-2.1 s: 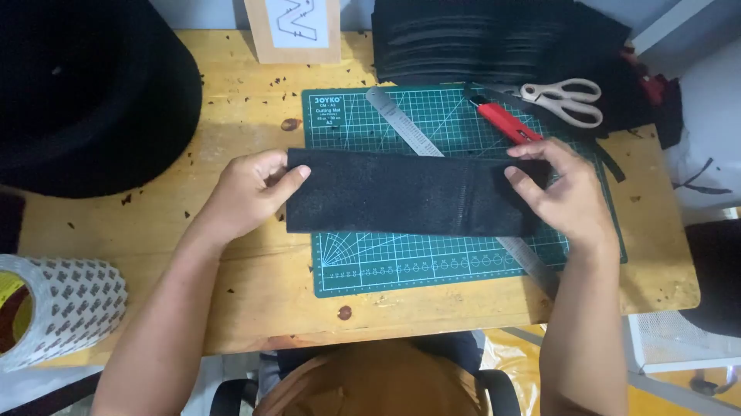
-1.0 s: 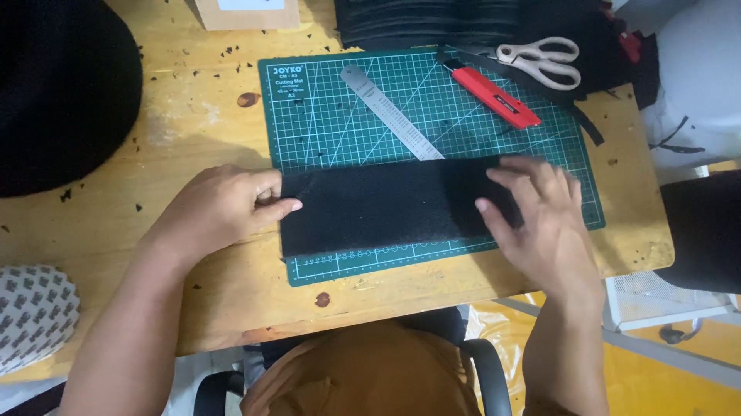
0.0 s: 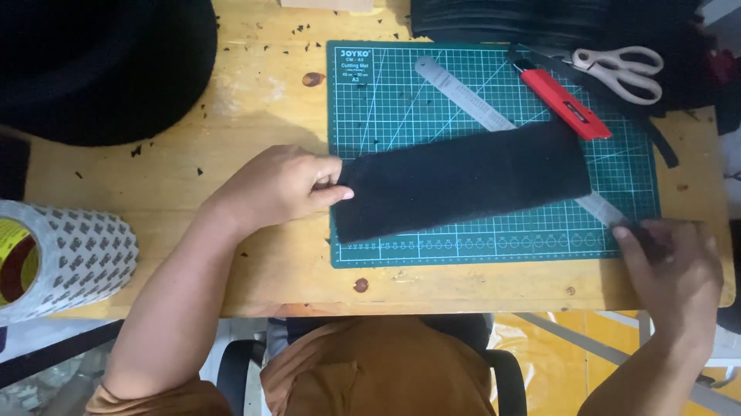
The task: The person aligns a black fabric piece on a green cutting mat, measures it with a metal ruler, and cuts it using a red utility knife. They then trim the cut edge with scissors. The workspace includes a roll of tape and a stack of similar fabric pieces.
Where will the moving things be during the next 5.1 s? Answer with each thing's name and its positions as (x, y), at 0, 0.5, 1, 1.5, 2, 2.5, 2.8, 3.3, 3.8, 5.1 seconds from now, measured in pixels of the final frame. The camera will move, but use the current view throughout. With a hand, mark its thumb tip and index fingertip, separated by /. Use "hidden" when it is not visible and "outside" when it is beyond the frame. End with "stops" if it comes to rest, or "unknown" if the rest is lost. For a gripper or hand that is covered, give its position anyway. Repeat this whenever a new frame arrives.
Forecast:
black rectangular fabric piece: (463, 180) (454, 199) (470, 207) (467, 210) (466, 209) (465, 211) stops
metal ruler: (505, 127) (548, 143) stops
left hand: (345, 195)/(308, 196) (339, 198)/(296, 196) (346, 201)/(328, 172) (350, 217)/(360, 189) (351, 232)/(355, 197) (351, 230)/(360, 190) (348, 224)/(358, 186) (350, 222)/(355, 191) (349, 224)/(354, 188) (334, 228)/(347, 187)
right hand: (621, 235)/(649, 232) (604, 224)/(624, 201) (510, 249)/(513, 221) (515, 247)/(499, 220) (517, 243)/(500, 221) (516, 245)/(502, 221) (569, 246)/(566, 217) (579, 243)/(577, 219) stops

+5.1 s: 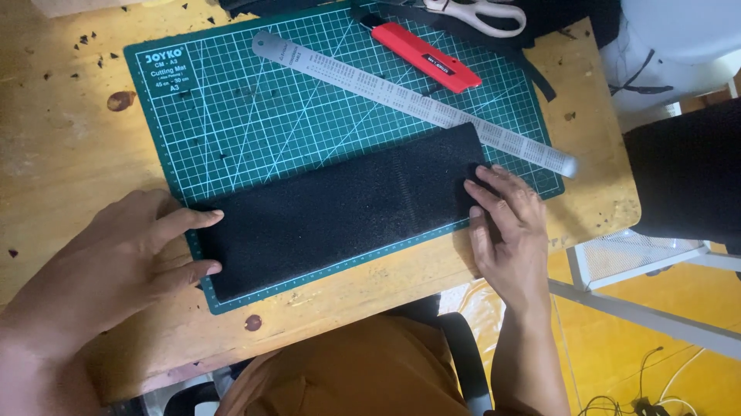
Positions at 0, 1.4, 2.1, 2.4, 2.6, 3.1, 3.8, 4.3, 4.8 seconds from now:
left hand: (210, 270)/(218, 216) (217, 267)/(225, 217) (220, 265)/(224, 216) (219, 265)/(222, 215) (216, 268)/(223, 216) (218, 264)/(223, 217) (217, 266)/(224, 219) (224, 266)/(213, 205) (228, 268)/(225, 214)
right hand: (475, 208)/(466, 184) (455, 226)/(425, 203) (459, 221)/(427, 203) (456, 222)/(428, 203) (458, 222)/(429, 203) (437, 224)/(428, 202) (438, 226)/(433, 202) (445, 223)/(439, 199) (443, 222)/(439, 199)

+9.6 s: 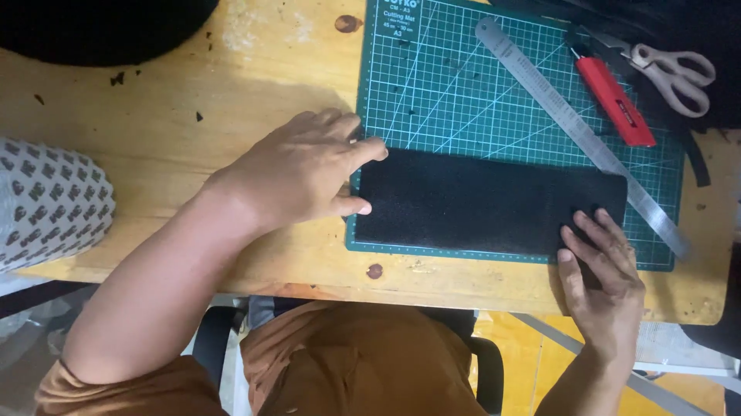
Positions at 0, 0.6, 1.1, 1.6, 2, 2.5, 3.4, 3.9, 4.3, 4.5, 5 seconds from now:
left hand: (363, 212)/(370, 163) (364, 213)/(373, 161) (364, 214)/(375, 161) (366, 216)/(402, 146) (364, 210)/(395, 163) (380, 216)/(396, 163) (386, 227)/(390, 161) (349, 206)/(427, 204) (400, 235)/(420, 219) (421, 242)/(445, 219) (417, 250)/(455, 220)

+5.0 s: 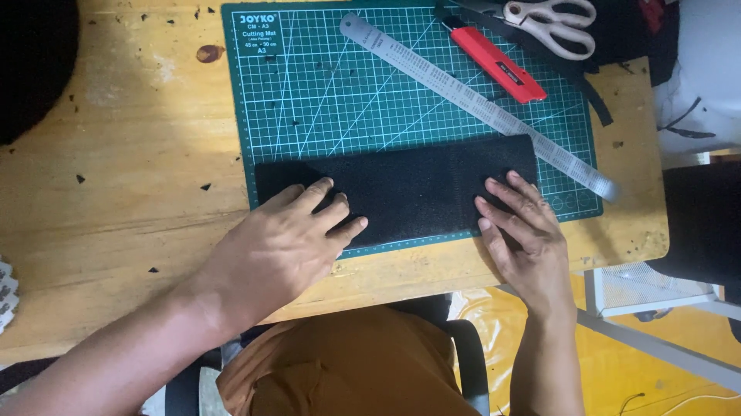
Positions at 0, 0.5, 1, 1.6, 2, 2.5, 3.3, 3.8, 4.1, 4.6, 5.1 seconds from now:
left hand: (333, 257)/(363, 219) (330, 262)/(363, 220) (329, 260)/(363, 220) (362, 274)/(364, 217) (358, 270)/(364, 217) (372, 269)/(350, 247) (382, 237)/(413, 204) (394, 250)/(401, 236) (402, 231)/(416, 224) (409, 235)/(435, 212) (420, 230)/(436, 218)
right hand: (483, 222)/(477, 201) (483, 222)/(477, 201) (483, 222)/(477, 201) (484, 221)/(476, 201) (483, 221)/(479, 199) (484, 221)/(477, 200) (484, 222)/(480, 199) (485, 222)/(480, 201) (485, 221)/(479, 200) (484, 222)/(479, 199) (499, 218)/(494, 189)

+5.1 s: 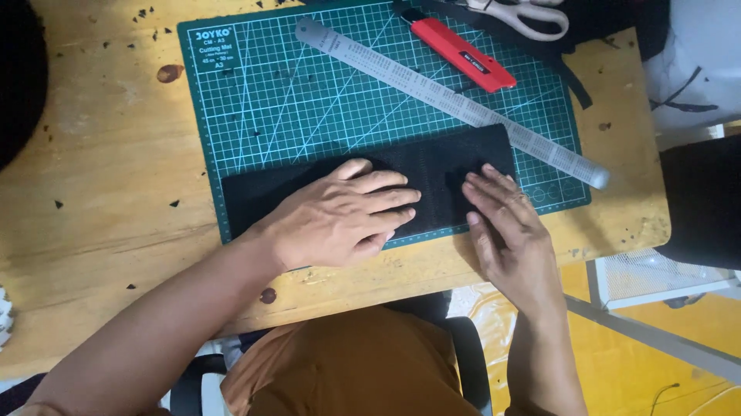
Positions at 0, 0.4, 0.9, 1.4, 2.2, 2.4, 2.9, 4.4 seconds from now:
left hand: (392, 233)/(411, 219) (393, 231)/(415, 215) (329, 227)/(350, 201) (248, 253)/(260, 210) (245, 255)/(244, 201) stops
right hand: (469, 217)/(462, 187) (417, 212)/(415, 180) (419, 212)/(412, 184) (423, 210)/(415, 184) stops

